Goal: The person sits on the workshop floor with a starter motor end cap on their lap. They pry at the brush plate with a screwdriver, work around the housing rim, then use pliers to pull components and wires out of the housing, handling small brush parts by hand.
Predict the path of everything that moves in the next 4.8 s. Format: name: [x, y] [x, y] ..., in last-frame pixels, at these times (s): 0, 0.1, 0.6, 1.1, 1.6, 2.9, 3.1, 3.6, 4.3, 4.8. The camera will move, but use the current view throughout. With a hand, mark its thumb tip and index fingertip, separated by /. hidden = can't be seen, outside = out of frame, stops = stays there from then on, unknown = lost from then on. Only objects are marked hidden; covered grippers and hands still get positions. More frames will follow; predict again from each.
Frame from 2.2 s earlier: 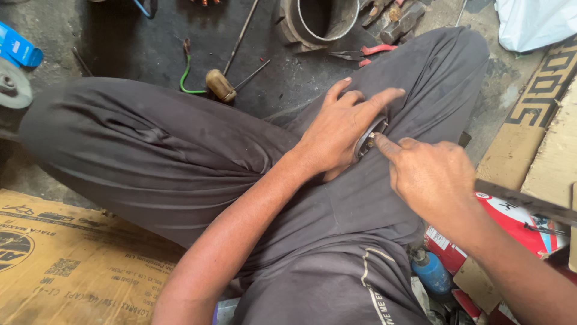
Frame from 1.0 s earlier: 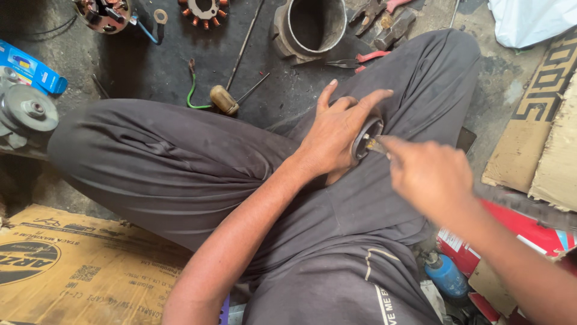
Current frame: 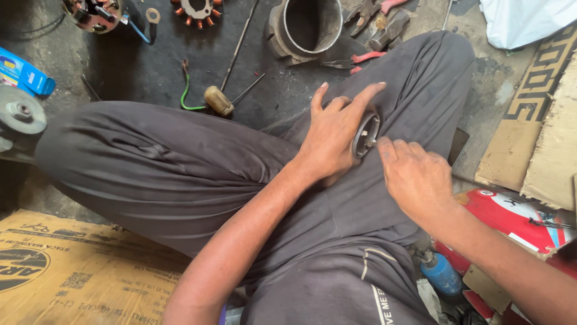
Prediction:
dark cylindrical starter motor housing: [362, 136] [364, 138] [363, 133] [379, 153] [373, 160] [358, 148] [356, 149] [354, 142] [360, 148] [358, 145]
flat rusty hacksaw blade: [464, 181] [467, 178] [467, 180] [466, 204] [459, 209] [472, 176] [472, 173] [474, 198] [462, 213] [446, 195]
left hand: [362, 142]/[377, 85] [365, 136]/[383, 86] [366, 146]/[374, 82] [379, 190]/[383, 106] [393, 187]/[390, 113] [361, 156]/[375, 99] [357, 161]/[369, 119] [356, 152]/[364, 116] [366, 149]/[369, 120] [357, 149]/[367, 117]
right hand: [389, 156]/[387, 144] [387, 158]/[387, 147] [384, 148]/[384, 147] [462, 184]/[469, 153] [432, 195]/[444, 174] [384, 162]/[375, 151] [392, 162]/[379, 150] [391, 161]/[384, 140] [381, 168]/[377, 152] [373, 153]/[371, 132]

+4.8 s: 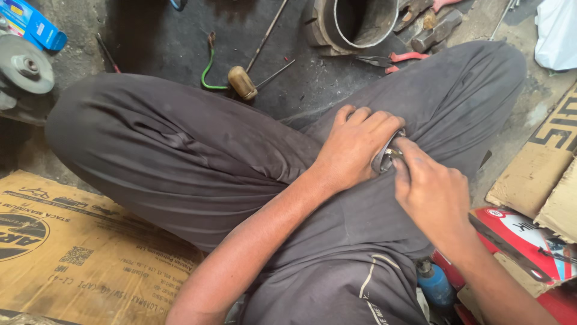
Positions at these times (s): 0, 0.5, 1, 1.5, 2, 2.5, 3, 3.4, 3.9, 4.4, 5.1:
dark cylindrical starter motor housing: [384, 152] [387, 144] [385, 148] [386, 144] [385, 142] [387, 142] [387, 139] [387, 147] [389, 141] [389, 147] [385, 145]
flat rusty hacksaw blade: [472, 219] [491, 248] [465, 218] [468, 228] [460, 213] [454, 218] [452, 221] [455, 220] [461, 227] [458, 219] [469, 220]
right hand: [398, 163]/[401, 140] [429, 189]/[436, 168] [396, 159]/[396, 138] [421, 172]/[426, 150] [405, 163]/[404, 142] [407, 171]/[408, 149] [408, 174]/[406, 151] [398, 168]/[395, 141] [404, 180]/[397, 146] [404, 173]/[399, 142] [406, 167]/[399, 141]

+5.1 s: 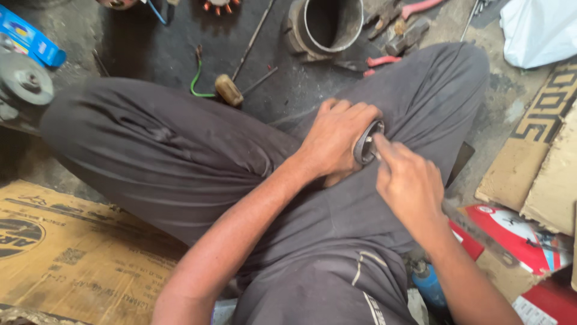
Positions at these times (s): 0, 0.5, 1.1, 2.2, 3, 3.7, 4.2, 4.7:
dark cylindrical starter motor housing: [365, 142] [367, 142] [375, 159] [372, 169] [336, 160] [341, 185] [327, 152] [233, 122]
flat rusty hacksaw blade: [448, 209] [457, 223] [442, 211] [409, 211] [419, 227] [421, 247] [468, 166] [359, 43]
left hand: [369, 153]/[377, 121] [360, 161]/[376, 124] [377, 191]/[389, 126] [391, 205]/[380, 130] [351, 210]/[352, 127] [362, 225]/[348, 138] [360, 185]/[328, 100] [180, 109]/[227, 71]
right hand: [386, 163]/[378, 138] [389, 168]/[383, 145] [432, 208]/[452, 186] [417, 219]/[417, 197] [404, 224]/[416, 203] [410, 227]/[404, 213] [439, 176]/[455, 148] [295, 124]/[280, 104]

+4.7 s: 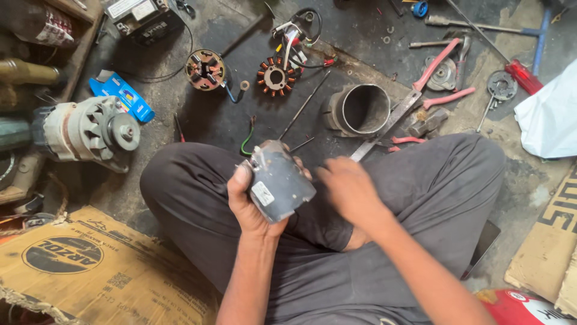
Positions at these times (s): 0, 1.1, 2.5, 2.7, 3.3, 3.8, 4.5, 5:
dark cylindrical starter motor housing: [278, 182] [337, 200] [378, 220] [370, 213] [372, 216] [378, 218] [380, 216] [379, 211]
flat rusty hacksaw blade: [386, 126] [357, 145] stops
screwdriver with yellowish handle: [293, 150] [371, 217] [411, 255] [410, 253] [405, 253] [416, 259] [405, 259] [407, 259]
left hand: [240, 169]/[279, 143] [349, 210]/[331, 158] [383, 236]/[377, 196] [381, 229]/[366, 187] [382, 231]/[368, 189] [385, 237]/[378, 195] [385, 234]/[377, 191] [386, 232]/[374, 186]
right hand: [325, 186]/[314, 168] [382, 241]/[369, 211] [402, 254]/[401, 241] [401, 251]/[401, 237] [399, 250]/[398, 237] [409, 260]/[409, 250] [402, 252]/[406, 248] [408, 248]/[411, 243]

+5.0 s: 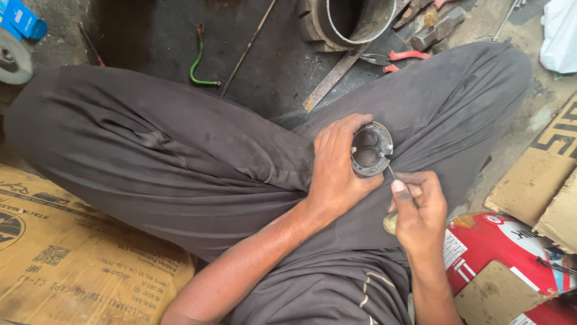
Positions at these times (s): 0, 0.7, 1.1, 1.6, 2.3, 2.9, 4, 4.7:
dark cylindrical starter motor housing: [370, 149] [383, 158] [394, 163] [389, 152] [337, 141] [300, 146] [338, 152] [341, 143]
screwdriver with yellowish handle: [398, 200] [425, 223] [435, 205] [547, 140] [542, 22] stops
red-handled needle-nose pliers: [389, 60] [389, 60] [389, 60] [389, 60] [389, 60] [397, 41] [419, 185] [413, 181]
left hand: [376, 173]/[366, 119] [389, 174]/[386, 120] [390, 168]/[405, 119] [390, 177]/[391, 114] [335, 137]/[348, 104] [302, 169]/[311, 92] [343, 151]/[332, 116] [368, 162]/[356, 129]
right hand: [398, 186]/[401, 181] [421, 212]/[417, 199] [419, 197]/[421, 184] [526, 154]/[530, 132] [375, 49]/[387, 35] [384, 51]/[390, 33] [451, 221]/[429, 194] [434, 209]/[419, 184]

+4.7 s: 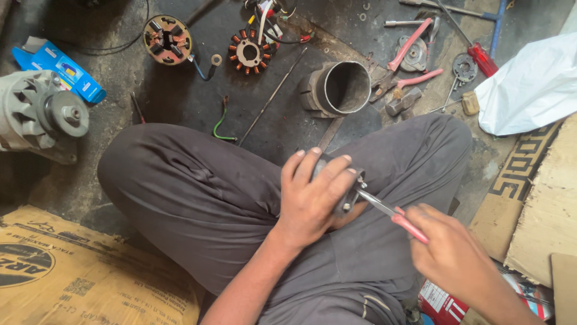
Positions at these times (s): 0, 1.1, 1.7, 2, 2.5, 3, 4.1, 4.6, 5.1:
dark cylindrical starter motor housing: [339, 183] [350, 190] [350, 198] [352, 198] [343, 186] [350, 192] [361, 150] [374, 161] [377, 163]
red-handled needle-nose pliers: [397, 217] [393, 222] [407, 237] [403, 240] [396, 234] [391, 232] [384, 202] [431, 210] [415, 201]
left hand: [361, 199]/[351, 171] [360, 204]/[355, 170] [363, 222]/[346, 166] [363, 222]/[349, 168] [364, 205]/[375, 192] [351, 208]/[369, 183] [374, 177]/[391, 164] [373, 172]/[391, 135] [371, 170]/[396, 145]
right hand: [416, 239]/[402, 219] [402, 241]/[393, 225] [430, 268]/[412, 249] [422, 267]/[405, 249] [412, 257]/[411, 247] [407, 251]/[401, 242] [390, 216]/[393, 212] [444, 245]/[434, 231] [437, 229]/[423, 215]

